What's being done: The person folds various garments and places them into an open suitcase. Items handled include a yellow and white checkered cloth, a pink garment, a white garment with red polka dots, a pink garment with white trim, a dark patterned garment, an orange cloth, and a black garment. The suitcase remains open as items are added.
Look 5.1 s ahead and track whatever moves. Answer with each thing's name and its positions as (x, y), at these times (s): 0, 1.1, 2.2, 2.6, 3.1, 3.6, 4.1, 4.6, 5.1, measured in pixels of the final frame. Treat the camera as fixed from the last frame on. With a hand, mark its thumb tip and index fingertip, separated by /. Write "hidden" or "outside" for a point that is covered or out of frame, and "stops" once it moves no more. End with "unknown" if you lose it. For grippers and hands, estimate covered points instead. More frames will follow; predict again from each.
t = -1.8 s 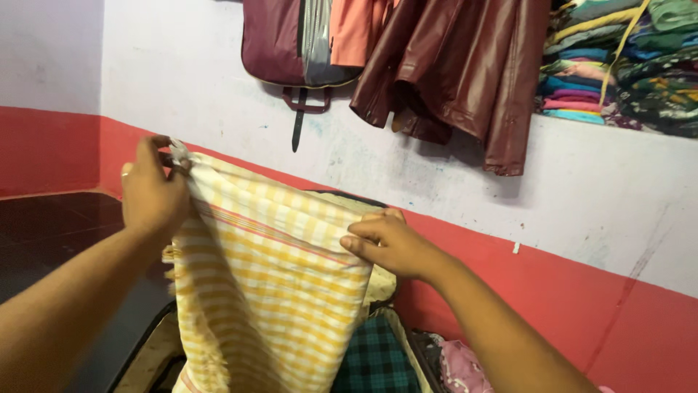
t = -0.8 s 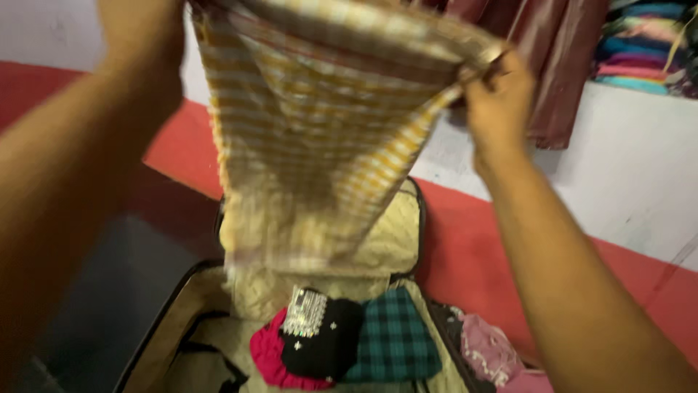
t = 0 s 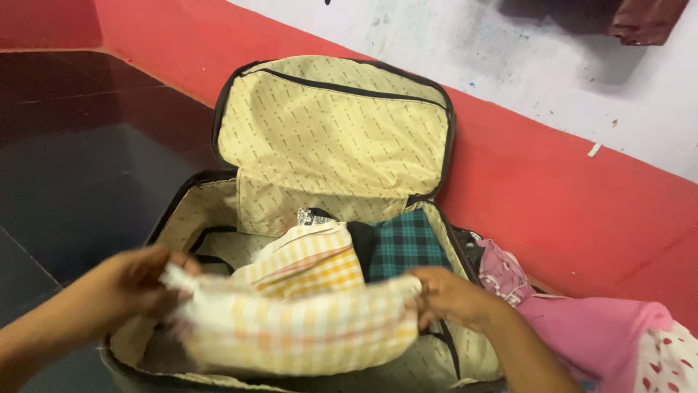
yellow and white checkered cloth: (300, 306) (309, 275) (276, 148) (247, 320) (259, 296) (260, 319) (269, 244) (258, 204) (242, 276)
left hand: (185, 296)/(192, 279) (273, 340)/(277, 322) (158, 157)/(156, 147) (179, 343)/(197, 337) (206, 270)/(212, 253) (217, 349)/(226, 332) (221, 336)/(226, 323) (224, 371)/(224, 357) (246, 319)/(240, 304)
right hand: (408, 305)/(398, 295) (347, 331)/(369, 301) (374, 192)/(366, 172) (336, 347)/(327, 338) (335, 287)/(341, 290) (310, 319)/(309, 331) (349, 252)/(323, 258) (294, 233)/(286, 230) (285, 279)/(294, 292)

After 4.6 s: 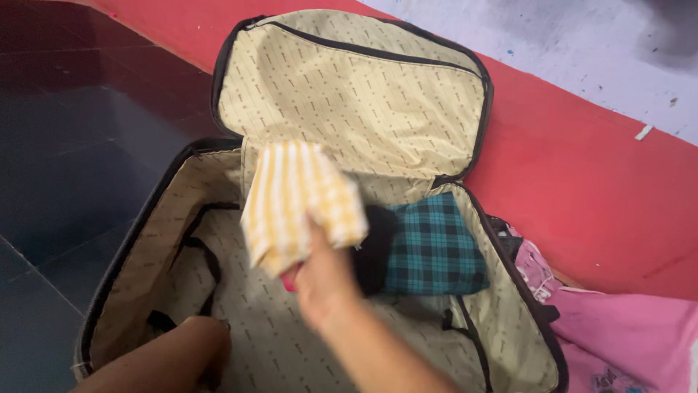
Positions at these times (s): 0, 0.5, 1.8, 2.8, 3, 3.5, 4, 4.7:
yellow and white checkered cloth: (300, 205) (253, 277) (224, 234) (244, 254) stops
pink garment with white trim: (624, 341) (624, 341) (624, 341) (624, 341) (642, 361) (692, 329) (392, 84) (338, 306)
left hand: (228, 370)/(226, 353) (250, 313)/(243, 295) (228, 293)/(229, 253) (239, 304)/(246, 274) (253, 276)/(256, 257) (260, 273)/(263, 267) (284, 277)/(285, 281) (250, 235)/(242, 243)
right hand: (311, 224)/(300, 219) (294, 271)/(302, 283) (236, 268)/(234, 235) (559, 300)/(565, 270) outside/(618, 351) outside outside (427, 232)/(417, 234)

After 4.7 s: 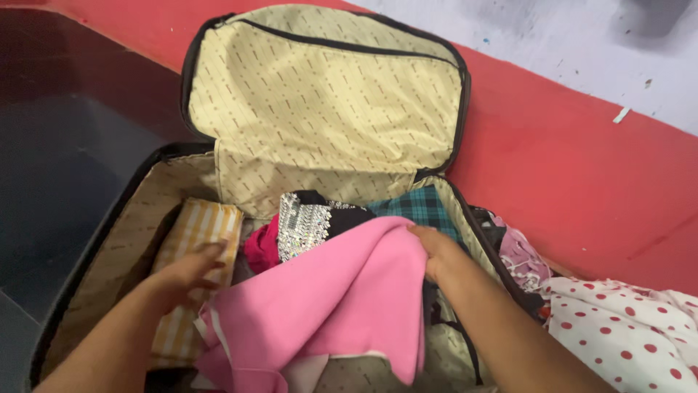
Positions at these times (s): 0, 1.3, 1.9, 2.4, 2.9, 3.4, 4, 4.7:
pink garment with white trim: (322, 306) (299, 304) (290, 297) (304, 295) (251, 312) (253, 294) (233, 268) (206, 275)
left hand: (227, 238)/(220, 246) (206, 259)/(203, 231) (185, 247)/(174, 241) (239, 320)/(254, 273) (240, 273)/(230, 255) (224, 265)/(210, 258) (190, 214)/(179, 226) (193, 248)/(188, 234)
right hand: (409, 226)/(400, 228) (403, 218)/(405, 212) (378, 268)/(377, 269) (358, 217)/(348, 214) (227, 307)/(225, 294) (297, 255)/(314, 234) (257, 214)/(273, 192) (242, 255)/(258, 222)

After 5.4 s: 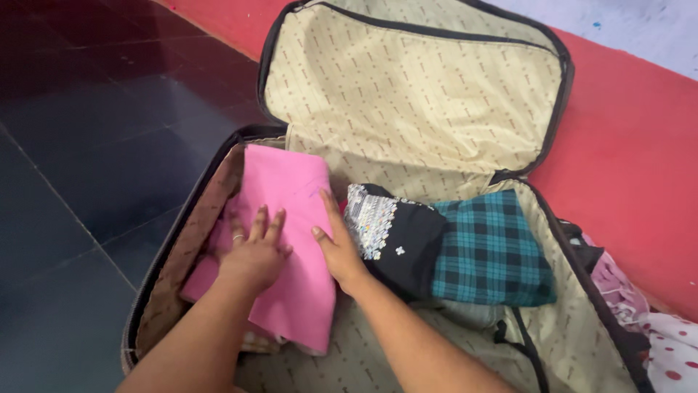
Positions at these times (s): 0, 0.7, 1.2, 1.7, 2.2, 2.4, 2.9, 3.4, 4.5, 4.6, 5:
pink garment with white trim: (275, 249) (287, 264) stops
white dress with red polka dots: (672, 353) (672, 353) outside outside (500, 315) (483, 314) (464, 305) (376, 286) (377, 303) (362, 288) (376, 283)
left hand: (289, 246)/(280, 210) (287, 249)/(291, 215) (295, 244)/(295, 208) (291, 210)/(278, 190) (333, 266)/(334, 237) (353, 349)/(362, 330) (365, 251)/(370, 266) (300, 218)/(271, 191) (317, 212)/(318, 190) (283, 185)/(300, 179) (277, 198)/(310, 193)
right hand: (312, 234)/(320, 195) (482, 200)/(469, 189) outside outside (339, 240)/(335, 219) (379, 235)/(374, 231) (392, 221)/(385, 213) (388, 242)/(391, 217) (357, 269)/(380, 189) (351, 278)/(363, 215) (422, 224)/(397, 210)

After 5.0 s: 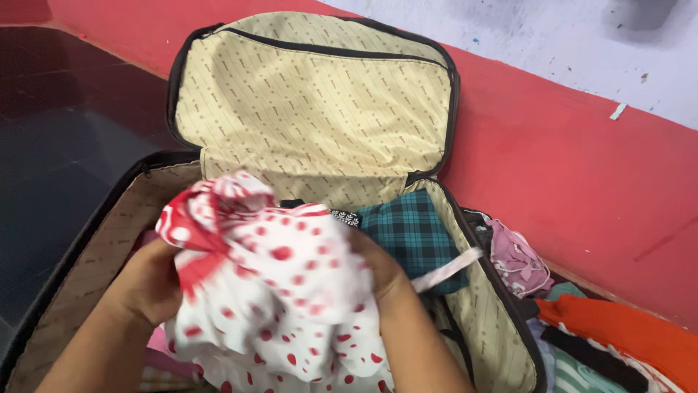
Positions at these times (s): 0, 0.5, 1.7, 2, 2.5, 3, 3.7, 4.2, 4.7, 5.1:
white dress with red polka dots: (278, 289) (275, 280) (246, 312) (256, 327) (258, 327) (258, 329) (272, 310) (286, 302) (268, 290) (268, 328)
left hand: (188, 224)/(225, 215) (179, 209)/(184, 201) (191, 217)/(158, 189) (228, 266)/(215, 238) (201, 236)/(201, 224) (219, 241)/(233, 222) (222, 243)/(219, 208) (231, 279)/(234, 228) (166, 202)/(164, 195) (237, 249)/(267, 231)
right hand: (337, 232)/(315, 223) (370, 205)/(316, 214) (284, 278)/(285, 272) (313, 254)/(332, 227) (282, 275)/(281, 266) (326, 246)/(321, 247) (340, 211)/(337, 204) (363, 218)/(375, 186) (353, 211)/(353, 197) (325, 220)/(311, 203)

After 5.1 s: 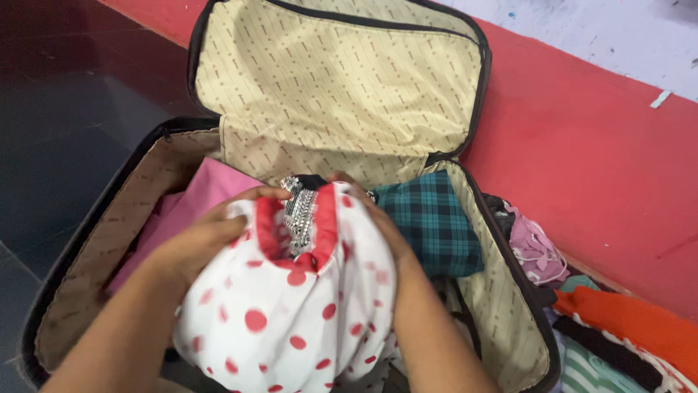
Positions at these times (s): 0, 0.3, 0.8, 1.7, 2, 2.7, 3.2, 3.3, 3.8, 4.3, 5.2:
white dress with red polka dots: (289, 300) (285, 309) (282, 307) (323, 273) (356, 263) (381, 269) (321, 253) (318, 262) (312, 276) (306, 270) (389, 283)
left hand: (261, 219)/(290, 203) (271, 227)/(284, 215) (275, 232)/(273, 215) (285, 259)/(296, 241) (298, 251)/(296, 204) (321, 267)/(322, 230) (295, 240)/(298, 181) (312, 258)/(323, 220) (282, 245)/(296, 227) (286, 233)/(275, 206) (328, 311)/(346, 312)
right hand: (349, 195)/(334, 178) (305, 221)/(301, 200) (278, 241)/(291, 201) (380, 185)/(364, 163) (401, 179)/(387, 156) (423, 181)/(406, 160) (412, 167)/(397, 149) (403, 168)/(386, 153) (390, 181)/(371, 175) (393, 175)/(384, 157) (448, 179)/(440, 164)

